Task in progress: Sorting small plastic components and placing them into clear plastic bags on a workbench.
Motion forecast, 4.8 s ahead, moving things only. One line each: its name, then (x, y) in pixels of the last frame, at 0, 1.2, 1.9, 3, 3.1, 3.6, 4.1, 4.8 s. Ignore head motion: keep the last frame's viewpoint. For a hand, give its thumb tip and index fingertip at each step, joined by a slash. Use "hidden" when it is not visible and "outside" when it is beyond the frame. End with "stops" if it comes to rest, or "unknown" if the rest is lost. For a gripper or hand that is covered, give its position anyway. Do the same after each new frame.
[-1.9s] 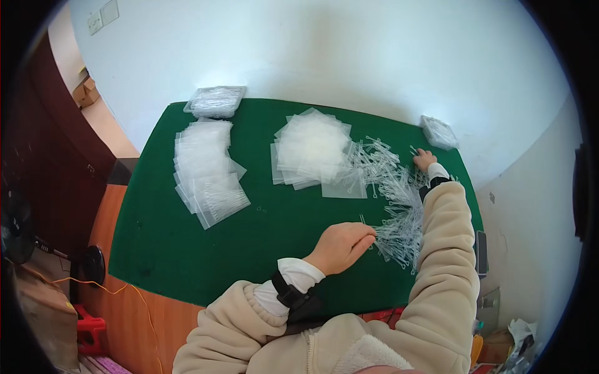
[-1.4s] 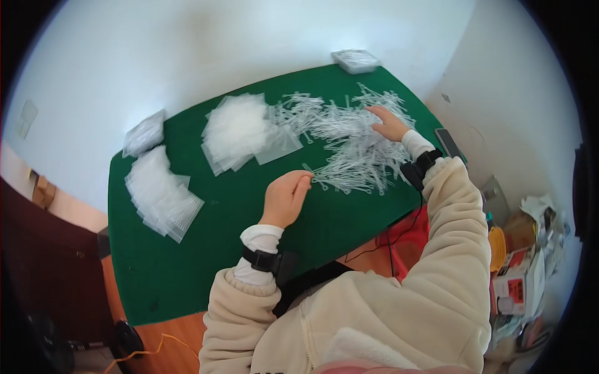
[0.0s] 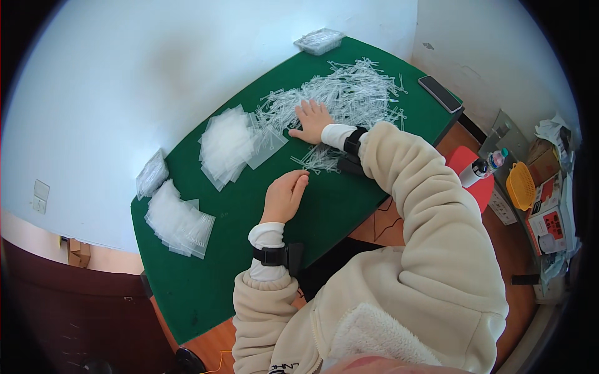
pile of clear plastic pins: (342, 105) (334, 99) (333, 97) (333, 95) (335, 94) (334, 107) stops
empty clear zip bag: (264, 145) (242, 160) hidden (235, 162) stops
left hand: (304, 177)/(306, 175) (267, 173)/(244, 168) unknown
right hand: (290, 132)/(298, 106) (311, 145)/(297, 120) (263, 143)/(250, 136) (275, 119)/(271, 118) (282, 120)/(279, 120) (300, 113)/(298, 113) (297, 118)/(294, 118) (296, 122)/(291, 119)

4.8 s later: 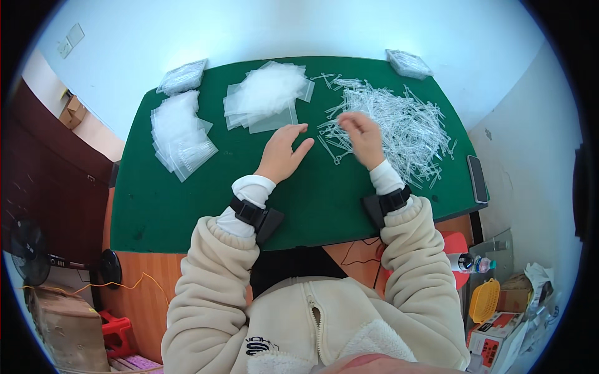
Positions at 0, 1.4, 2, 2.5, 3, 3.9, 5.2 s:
small bundle of clear plastic pins: hidden (288, 128) (305, 133) (319, 141) (318, 151) (290, 126) (320, 149)
clear plastic looped pin: hidden (330, 145) (320, 151) (334, 143) (321, 146) (313, 140) hidden
left hand: (309, 142)/(307, 128) (284, 127)/(281, 125) (296, 142)/(300, 143) (314, 145)/(322, 144) (318, 148)/(324, 157) (290, 125)/(299, 134) (318, 148)/(319, 157)
right hand: (351, 118)/(348, 111) (332, 147)/(335, 146) (326, 150)/(322, 147) (332, 133)/(326, 129) (327, 140)/(321, 132) (327, 143)/(325, 144) (341, 142)/(342, 139)

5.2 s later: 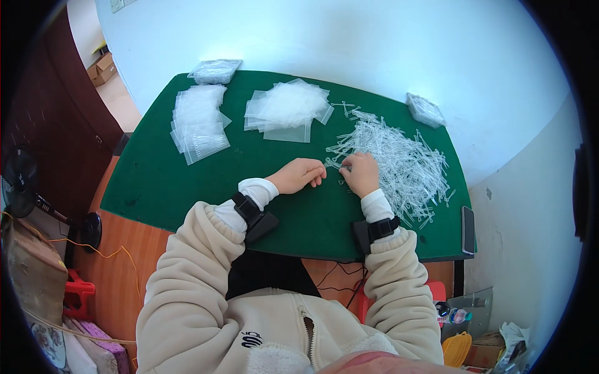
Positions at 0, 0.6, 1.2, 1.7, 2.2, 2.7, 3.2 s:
small bundle of clear plastic pins: (323, 170) (308, 147) (307, 151) (313, 166) (321, 169) (304, 146) (304, 149)
clear plastic looped pin: (340, 166) (344, 162) (327, 164) (327, 168) (324, 168) hidden hidden
left hand: (321, 168)/(320, 178) (310, 150)/(315, 157) (307, 148)/(313, 154) (318, 161)/(323, 171) (322, 166)/(327, 177) (304, 144)/(313, 151) (306, 147)/(312, 154)
right hand: (344, 169)/(346, 167) (346, 160)/(346, 160) (327, 167)/(326, 166) (330, 166)/(331, 146) (331, 164)/(329, 153) (344, 169)/(346, 165) (342, 160)/(341, 160)

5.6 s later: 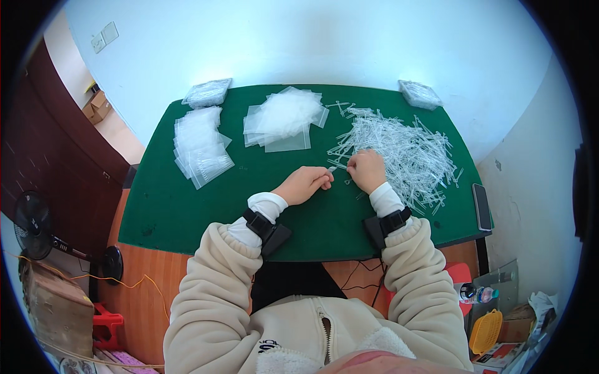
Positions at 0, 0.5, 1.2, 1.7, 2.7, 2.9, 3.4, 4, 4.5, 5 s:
small bundle of clear plastic pins: hidden (310, 157) (310, 158) (310, 158) (325, 173) (326, 175) (327, 174) (328, 175) (309, 156) (315, 162)
clear plastic looped pin: (342, 165) (341, 165) (336, 165) (336, 169) (331, 166) (328, 173) hidden hidden hidden hidden
right hand: (350, 169)/(351, 167) (349, 163)/(351, 165) (336, 163)/(331, 157) (335, 165)/(331, 166) (334, 166)/(333, 149) (335, 168)/(330, 152) (335, 170)/(330, 161) (349, 167)/(350, 163) (339, 163)/(337, 158) (338, 163)/(337, 149)

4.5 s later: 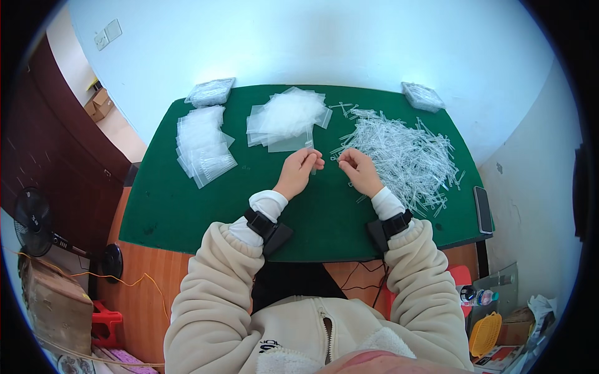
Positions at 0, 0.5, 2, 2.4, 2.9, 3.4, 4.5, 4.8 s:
small bundle of clear plastic pins: (312, 156) (317, 162) (317, 162) (333, 177) (324, 162) (306, 151) (329, 172) (329, 173)
clear plastic looped pin: hidden hidden hidden (347, 166) (345, 168) (331, 170) (332, 171) hidden
left hand: (315, 155)/(321, 157) (320, 160)/(326, 164) (320, 157)/(326, 162) (333, 181)/(332, 184) (324, 166)/(327, 169) (308, 150)/(313, 150) (330, 178)/(335, 179) (330, 180)/(333, 182)
right hand: (342, 164)/(339, 159) (341, 164)/(339, 150) (342, 164)/(342, 155) (354, 167)/(354, 163) (353, 159)/(350, 158) (336, 175)/(334, 173) (338, 169)/(338, 158) (336, 174)/(334, 161)

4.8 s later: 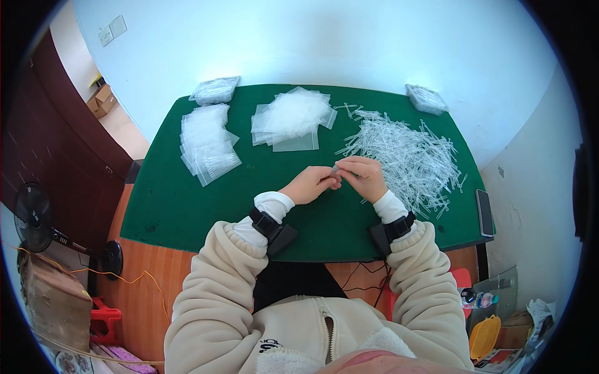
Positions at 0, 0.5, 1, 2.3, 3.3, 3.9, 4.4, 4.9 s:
small bundle of clear plastic pins: (333, 174) (334, 175) hidden (332, 168) (333, 180) (333, 175) (328, 162) (329, 168)
clear plastic looped pin: hidden (353, 168) (353, 169) (338, 173) (338, 171) (335, 173) hidden hidden
right hand: (341, 174)/(339, 161) (362, 159)/(368, 151) (361, 167)/(363, 167) (337, 178)/(340, 175) (344, 169)/(340, 156) (341, 171)/(337, 162) (347, 163)/(346, 153) (356, 170)/(356, 168)

